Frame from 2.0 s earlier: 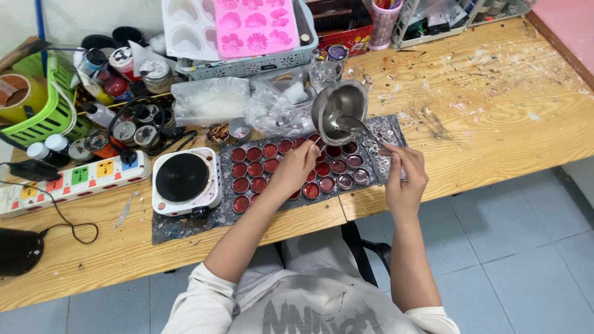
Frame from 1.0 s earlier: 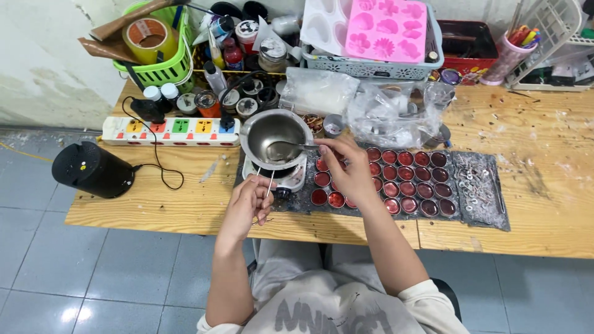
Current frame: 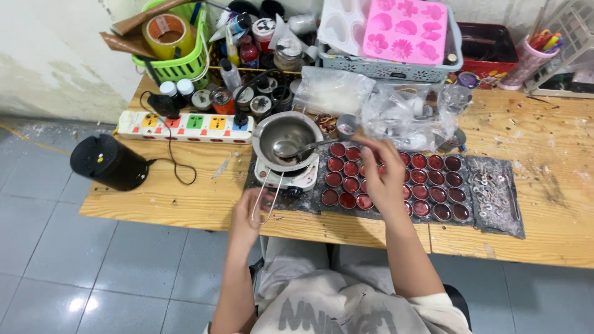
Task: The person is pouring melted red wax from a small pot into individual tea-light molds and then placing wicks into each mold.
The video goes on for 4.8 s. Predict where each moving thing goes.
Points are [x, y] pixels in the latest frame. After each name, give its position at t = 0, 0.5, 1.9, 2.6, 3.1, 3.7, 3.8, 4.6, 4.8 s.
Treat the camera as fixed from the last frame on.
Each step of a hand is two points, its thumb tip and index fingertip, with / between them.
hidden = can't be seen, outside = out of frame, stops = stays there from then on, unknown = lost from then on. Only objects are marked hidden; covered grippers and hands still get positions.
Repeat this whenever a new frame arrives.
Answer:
short candle wick with metal tab: hidden hidden hidden hidden [513, 169] [455, 187] [441, 189] [407, 199] [405, 194]
left hand: [263, 196]/[267, 192] [295, 197]/[288, 200] [471, 197]/[472, 177] [467, 188]/[468, 174] [464, 191]/[464, 177] [453, 194]/[459, 177] [435, 195]/[441, 184] [351, 169]/[350, 164] [309, 151]/[300, 130]
right hand: [364, 149]/[359, 139] [475, 199]/[472, 192] [484, 181]/[490, 175] [488, 178]/[493, 175] [512, 169]/[511, 169] [456, 191]/[460, 188] [440, 194]/[445, 192] [410, 207]/[417, 207] [410, 203]/[416, 203]

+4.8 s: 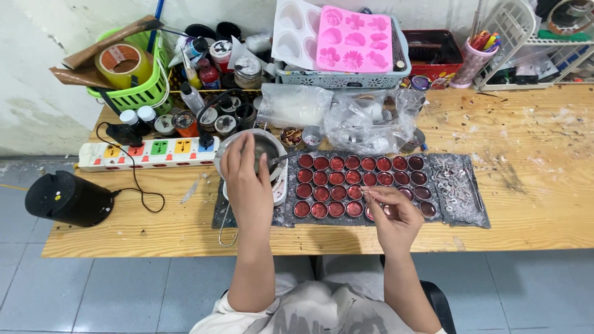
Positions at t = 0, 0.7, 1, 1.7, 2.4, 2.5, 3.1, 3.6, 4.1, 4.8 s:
short candle wick with metal tab: [364, 189] [362, 157] [361, 143] [350, 150] [349, 149] [349, 150] [351, 153] stops
left hand: [262, 156]/[251, 136] [355, 169]/[359, 155] [352, 153]/[358, 138] [345, 158]/[349, 143] [346, 159]/[349, 142] [346, 159]/[347, 146] [349, 158]/[347, 152] stops
right hand: [369, 198]/[374, 197] [367, 170]/[367, 164] [370, 147]/[371, 142] [362, 153]/[370, 152] [357, 154]/[371, 153] [357, 155]/[369, 154] [356, 159]/[371, 157] [356, 161]/[372, 160] [357, 159]/[373, 160] [362, 164]/[357, 150]

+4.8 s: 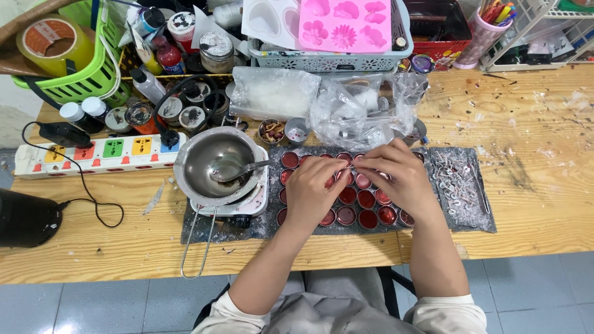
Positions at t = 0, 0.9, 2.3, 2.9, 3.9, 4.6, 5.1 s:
short candle wick with metal tab: [352, 165] [353, 170] [291, 157] [288, 156] [296, 158] stops
left hand: [347, 173]/[344, 165] [350, 177]/[343, 165] [363, 225]/[346, 216] [357, 223]/[339, 219] [366, 207]/[350, 204] [461, 213]/[450, 178] [460, 202]/[444, 177]
right hand: [363, 177]/[358, 161] [361, 177]/[360, 164] [304, 163]/[299, 158] [302, 159]/[295, 155] [415, 138]/[416, 127] [457, 173]/[458, 163] [461, 160]/[463, 158]

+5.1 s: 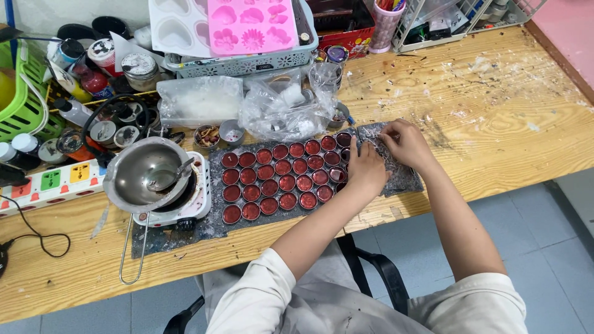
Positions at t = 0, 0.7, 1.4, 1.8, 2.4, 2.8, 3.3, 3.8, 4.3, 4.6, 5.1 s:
short candle wick with metal tab: hidden [392, 130] [354, 162] [335, 175] [314, 174] [312, 178] [287, 148] stops
left hand: [389, 174]/[374, 154] [386, 155]/[367, 139] [348, 165]/[346, 159] [328, 171]/[336, 173] [312, 178]/[316, 172] [309, 186]/[306, 174] [284, 161]/[281, 151] [279, 156]/[280, 146] stops
right hand: [383, 136]/[385, 134] [393, 131]/[390, 129] [358, 167]/[355, 157] [341, 180]/[343, 173] [393, 153]/[393, 148] [322, 183]/[317, 167] [297, 155]/[294, 145] [294, 155]/[291, 147] [295, 160]/[292, 150] [296, 160]/[294, 151] [298, 157]/[298, 148]

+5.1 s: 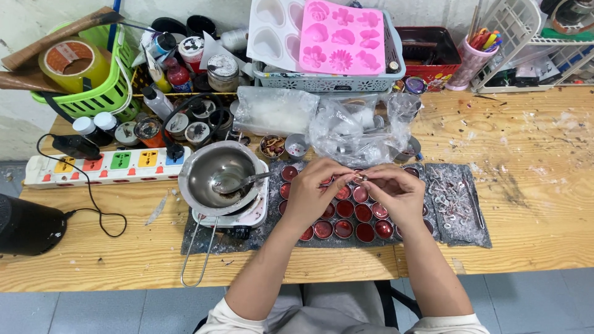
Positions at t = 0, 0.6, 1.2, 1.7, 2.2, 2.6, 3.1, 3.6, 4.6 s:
right hand: [366, 185]/[369, 176] [366, 182]/[366, 174] [367, 180]/[364, 171] [368, 182]/[363, 174] [369, 179]/[365, 170] [371, 174]/[367, 171] [368, 175]/[360, 173] [357, 182]/[360, 165] [361, 180]/[360, 171]

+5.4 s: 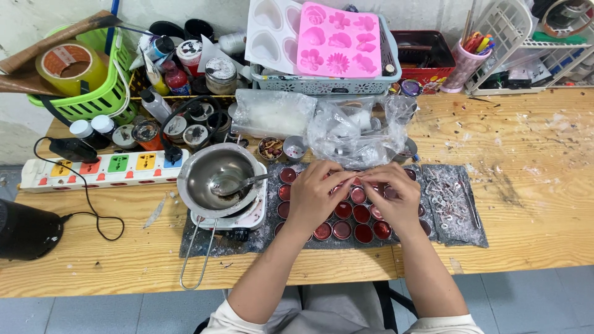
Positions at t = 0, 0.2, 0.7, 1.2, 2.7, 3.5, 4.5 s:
short candle wick with metal tab: [357, 175] [356, 177] [353, 181] [366, 175] [371, 178] [362, 178] [361, 177]
left hand: [351, 181]/[350, 174] [352, 180]/[348, 175] [346, 175]/[344, 177] [328, 178]/[323, 170] [369, 190]/[361, 170] [355, 186]/[359, 175] [352, 186]/[356, 171]
right hand: [363, 182]/[365, 177] [362, 182]/[365, 179] [359, 187]/[367, 188] [373, 177]/[380, 180] [376, 179]/[385, 179] [367, 183]/[381, 181] [368, 181]/[381, 177]

